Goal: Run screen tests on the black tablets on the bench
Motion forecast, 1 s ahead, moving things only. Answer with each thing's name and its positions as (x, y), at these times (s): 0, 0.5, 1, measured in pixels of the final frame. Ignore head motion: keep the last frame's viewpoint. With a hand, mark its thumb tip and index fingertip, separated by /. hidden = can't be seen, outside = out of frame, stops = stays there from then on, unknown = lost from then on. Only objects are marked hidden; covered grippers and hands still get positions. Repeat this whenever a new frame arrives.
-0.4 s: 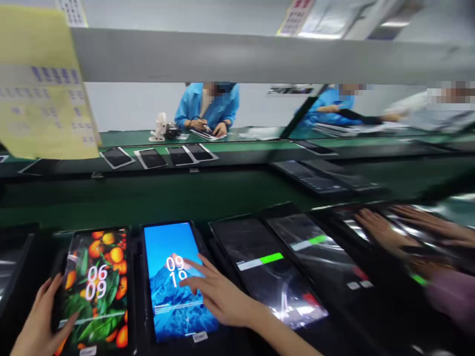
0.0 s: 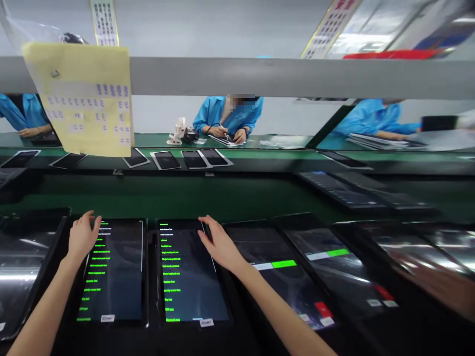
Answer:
left hand: (100, 219)/(94, 214) (106, 229)/(96, 215) (106, 273)/(95, 227)
right hand: (200, 231)/(197, 220) (184, 269)/(194, 228) (194, 223)/(200, 215)

